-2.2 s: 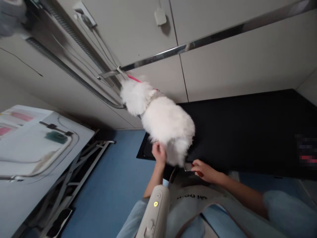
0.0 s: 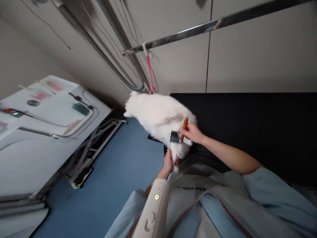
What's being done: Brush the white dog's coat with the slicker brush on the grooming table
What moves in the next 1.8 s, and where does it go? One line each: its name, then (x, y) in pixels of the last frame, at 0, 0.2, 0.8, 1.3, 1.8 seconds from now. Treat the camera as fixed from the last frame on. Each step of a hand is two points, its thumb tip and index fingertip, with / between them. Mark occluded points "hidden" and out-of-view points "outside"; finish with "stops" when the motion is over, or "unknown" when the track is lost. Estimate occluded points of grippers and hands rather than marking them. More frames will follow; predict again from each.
slicker brush with orange handle: (180, 133) (190, 122) (179, 135) (196, 118) (197, 106)
fluffy white dog: (159, 119) (160, 118) (163, 117) (162, 115) (161, 112)
left hand: (169, 147)/(175, 157) (167, 148)/(172, 157) (163, 139)/(162, 147) (178, 148)/(175, 153) (186, 142)/(186, 145)
right hand: (180, 125)/(183, 126) (184, 122)/(185, 123) (187, 120)/(186, 123) (189, 119)/(191, 120) (189, 108)/(192, 110)

